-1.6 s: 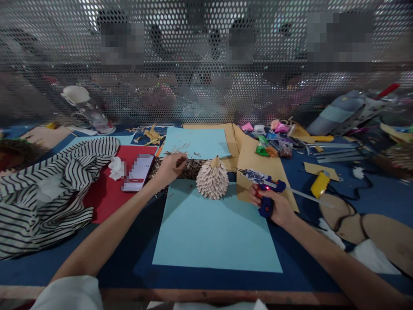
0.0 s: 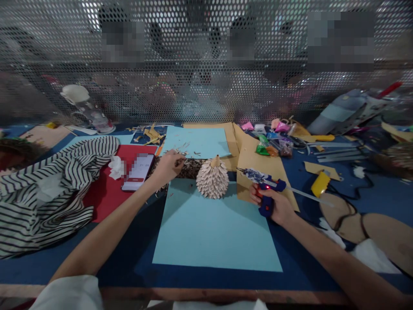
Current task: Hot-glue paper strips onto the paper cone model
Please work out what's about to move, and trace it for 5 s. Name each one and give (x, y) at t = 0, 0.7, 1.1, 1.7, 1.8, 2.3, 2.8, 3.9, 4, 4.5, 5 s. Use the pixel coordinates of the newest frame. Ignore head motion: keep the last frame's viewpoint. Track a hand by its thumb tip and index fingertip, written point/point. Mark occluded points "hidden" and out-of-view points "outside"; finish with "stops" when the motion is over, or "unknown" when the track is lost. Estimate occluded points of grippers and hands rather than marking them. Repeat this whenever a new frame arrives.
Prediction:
left hand: (185, 162)/(186, 160) (188, 164)/(189, 165) (184, 158)/(184, 157) (181, 157)/(183, 158) (179, 158)/(182, 159) (182, 165)/(185, 164) (184, 159)/(185, 159) (192, 172)/(196, 171) (192, 171)/(195, 171) (188, 165)/(189, 167) (187, 164)/(188, 163)

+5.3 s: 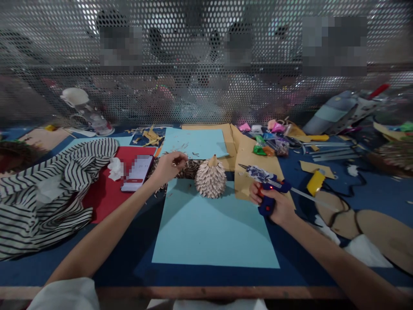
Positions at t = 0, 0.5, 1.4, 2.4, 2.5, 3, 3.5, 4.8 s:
blue hot glue gun: (267, 184) (266, 192) (254, 198) (251, 202) stops
small paper strip: (187, 160) (191, 174) (199, 177) (207, 186) stops
left hand: (184, 162)/(186, 162) (189, 174)/(190, 172) (200, 173)/(197, 178) (207, 185)/(205, 191) (205, 186)/(205, 190) (206, 190)/(207, 192) (207, 189)/(207, 192) (209, 186)/(205, 196)
right hand: (261, 191)/(259, 189) (260, 199)/(259, 197) (247, 206)/(244, 205) (238, 204)/(239, 218) (237, 204)/(241, 221) (236, 206)/(245, 221) stops

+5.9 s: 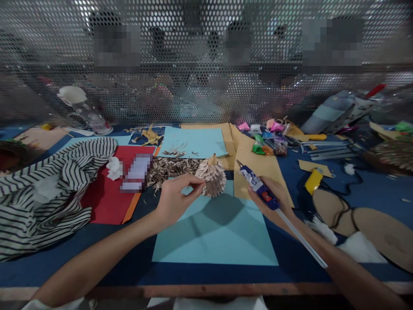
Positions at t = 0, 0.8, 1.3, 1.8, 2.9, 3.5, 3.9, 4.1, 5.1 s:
left hand: (202, 186)/(204, 186) (199, 182)/(208, 178) (202, 178)/(206, 178) (203, 180)/(207, 180) (208, 182)/(211, 179) (209, 183)/(212, 180) stops
right hand: (251, 191)/(252, 187) (264, 198)/(255, 187) (218, 190)/(225, 165) (210, 186)/(218, 161) (211, 189)/(217, 163) stops

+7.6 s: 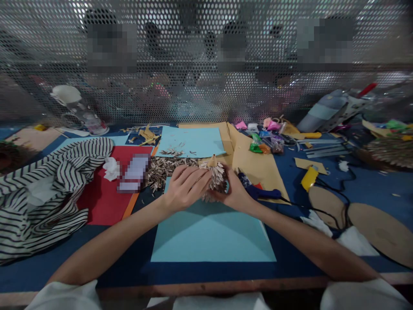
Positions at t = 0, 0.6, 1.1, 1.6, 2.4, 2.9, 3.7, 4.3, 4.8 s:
blue hot glue gun: (255, 189) (255, 189) (255, 189) (255, 189) (255, 189) (255, 189) (255, 189) (248, 187) (248, 180)
left hand: (208, 181)/(216, 175) (205, 179)/(213, 177) (205, 180)/(216, 176) (206, 181)/(216, 175) (214, 190)/(211, 157) (212, 183)/(204, 156) (213, 184)/(203, 160) (214, 185)/(200, 161) (216, 192)/(198, 157)
right hand: (209, 191)/(215, 162) (209, 190)/(215, 162) (209, 191)/(215, 162) (208, 193)/(216, 161) (212, 192)/(218, 160) (213, 188)/(219, 160) (225, 178)/(225, 156) (259, 196)/(247, 183) (255, 189)/(248, 179)

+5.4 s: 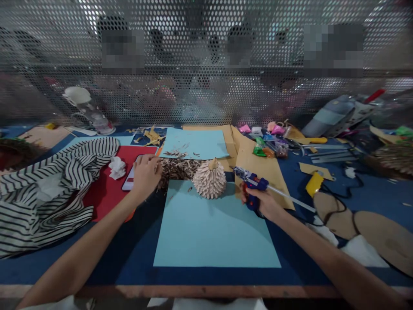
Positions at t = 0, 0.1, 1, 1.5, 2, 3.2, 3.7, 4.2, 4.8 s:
blue hot glue gun: (253, 185) (252, 185) (253, 186) (253, 186) (260, 187) (255, 204) (254, 204) (253, 195) (252, 187)
small paper strip: hidden hidden hidden hidden (185, 163) (210, 188) (211, 188) (211, 189) hidden
left hand: (161, 166)/(163, 161) (155, 164)/(157, 161) (160, 162)/(158, 163) (162, 160)/(162, 163) (187, 163)/(184, 167) (210, 184)/(208, 192) (211, 185)/(208, 194) (211, 186)/(210, 195) (203, 185)/(205, 182)
right hand: (246, 189)/(244, 188) (245, 189)/(243, 188) (245, 189)/(242, 189) (244, 190)/(242, 189) (249, 189)/(248, 191) (239, 205)/(249, 221) (239, 206)/(250, 220) unknown

